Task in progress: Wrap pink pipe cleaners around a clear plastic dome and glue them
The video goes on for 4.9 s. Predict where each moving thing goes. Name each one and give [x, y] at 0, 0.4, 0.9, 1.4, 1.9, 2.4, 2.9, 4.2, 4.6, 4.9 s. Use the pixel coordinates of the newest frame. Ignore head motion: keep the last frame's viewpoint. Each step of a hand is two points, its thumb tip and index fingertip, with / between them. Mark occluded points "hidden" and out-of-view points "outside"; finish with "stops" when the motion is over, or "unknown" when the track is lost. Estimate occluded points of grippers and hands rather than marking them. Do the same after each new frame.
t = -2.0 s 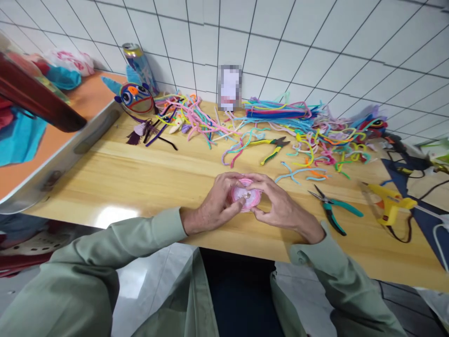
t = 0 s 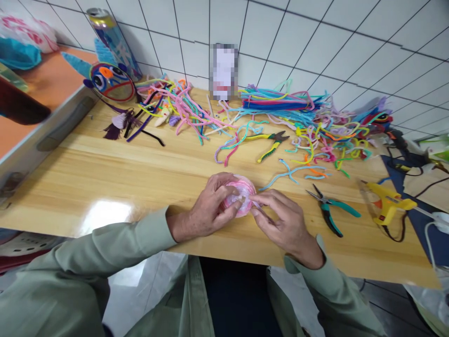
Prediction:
left hand: [237, 205]/[241, 195] [237, 206]/[243, 195] [237, 205]/[243, 192] [238, 206]/[241, 193] [237, 208]/[242, 198] [238, 208]/[240, 192] [239, 209]/[242, 190] [245, 213]/[242, 192] stops
right hand: [255, 207]/[248, 202] [254, 209]/[244, 201] [252, 212]/[241, 201] [254, 212]/[242, 202] [254, 213]/[241, 203] [263, 210]/[245, 202] [265, 209]/[249, 205] [265, 223]/[252, 227] [264, 209]/[253, 210] [256, 201]/[249, 198]

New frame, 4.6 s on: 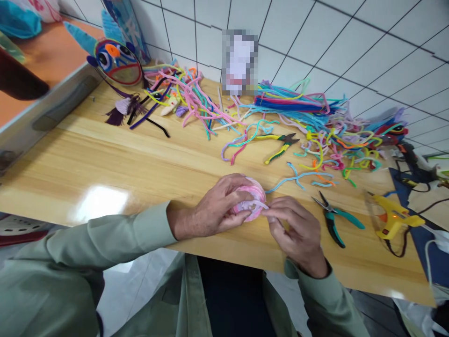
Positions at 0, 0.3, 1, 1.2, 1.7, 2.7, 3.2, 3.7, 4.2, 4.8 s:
right hand: [270, 214]/[260, 214] [263, 205]/[257, 202] [261, 202]/[253, 202] [260, 201]/[253, 201] [261, 201]/[256, 202] [268, 206]/[255, 206] [270, 213]/[253, 209] [268, 206]/[255, 201] [265, 201]/[259, 204] [262, 202]/[253, 199]

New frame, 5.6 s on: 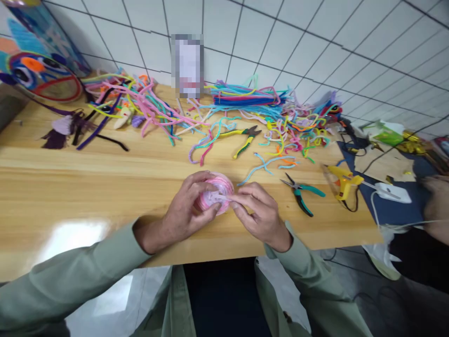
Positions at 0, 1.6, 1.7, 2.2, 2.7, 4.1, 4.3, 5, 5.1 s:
yellow hot glue gun: [347, 181] [270, 223] [263, 223] [255, 222] stops
left hand: [217, 204]/[216, 191] [220, 204]/[223, 191] [221, 204]/[223, 190] stops
right hand: [232, 201]/[223, 198] [275, 218]/[263, 206] [270, 217]/[257, 205] [264, 217]/[250, 203] [264, 216]/[249, 203] [261, 218]/[248, 203] [261, 220]/[251, 205] stops

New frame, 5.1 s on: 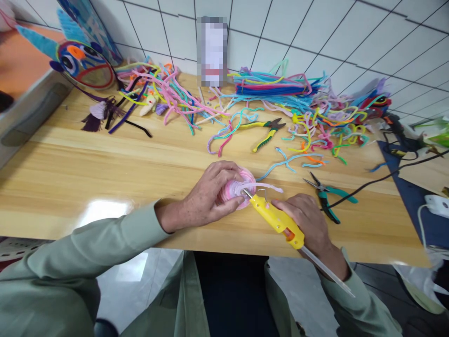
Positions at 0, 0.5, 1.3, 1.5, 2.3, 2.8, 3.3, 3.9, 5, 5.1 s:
yellow hot glue gun: [278, 221] [275, 216] [276, 216] [274, 220] [272, 219] [296, 220] [338, 203] [384, 183] stops
left hand: [242, 199]/[247, 181] [242, 200]/[247, 181] [243, 201]/[248, 181] [243, 201]/[248, 183] [242, 202]/[248, 183] [236, 197]/[244, 182] [232, 192]/[239, 183] [238, 199]/[244, 184] stops
right hand: [280, 217]/[270, 203] [279, 212]/[268, 200] [280, 211]/[268, 201] [277, 214]/[265, 202] [274, 218]/[264, 205] [293, 219]/[287, 205] unknown

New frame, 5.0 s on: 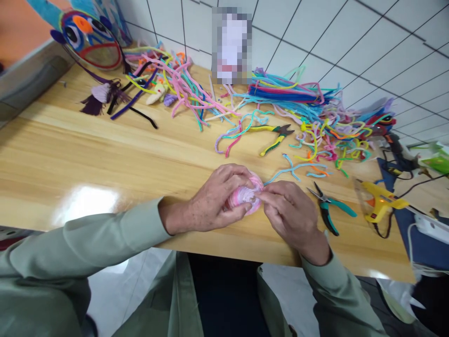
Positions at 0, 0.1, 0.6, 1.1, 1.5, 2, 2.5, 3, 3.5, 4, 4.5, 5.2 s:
left hand: [249, 207]/[260, 188] [248, 206]/[260, 188] [245, 201]/[261, 189] [245, 202]/[258, 189] [244, 202]/[258, 188] [247, 197]/[254, 189] [251, 194]/[250, 190] [247, 192]/[253, 189] [242, 194]/[251, 188] [244, 193]/[249, 188] stops

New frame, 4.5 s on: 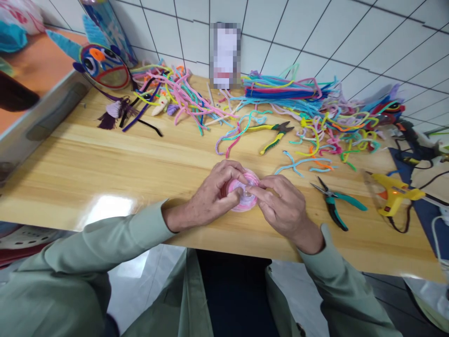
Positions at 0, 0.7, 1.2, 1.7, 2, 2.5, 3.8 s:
left hand: [244, 190]/[246, 186] [244, 191]/[246, 187] [243, 194]/[251, 185] [239, 198]/[249, 185] [239, 195]/[250, 189] [234, 197]/[246, 191] [235, 200]/[242, 195]
right hand: [262, 191]/[244, 191] [262, 194]/[247, 192] [263, 193]/[248, 192] [261, 191]/[244, 191] [260, 190]/[245, 191] [259, 192]/[249, 195] [259, 203]/[247, 201]

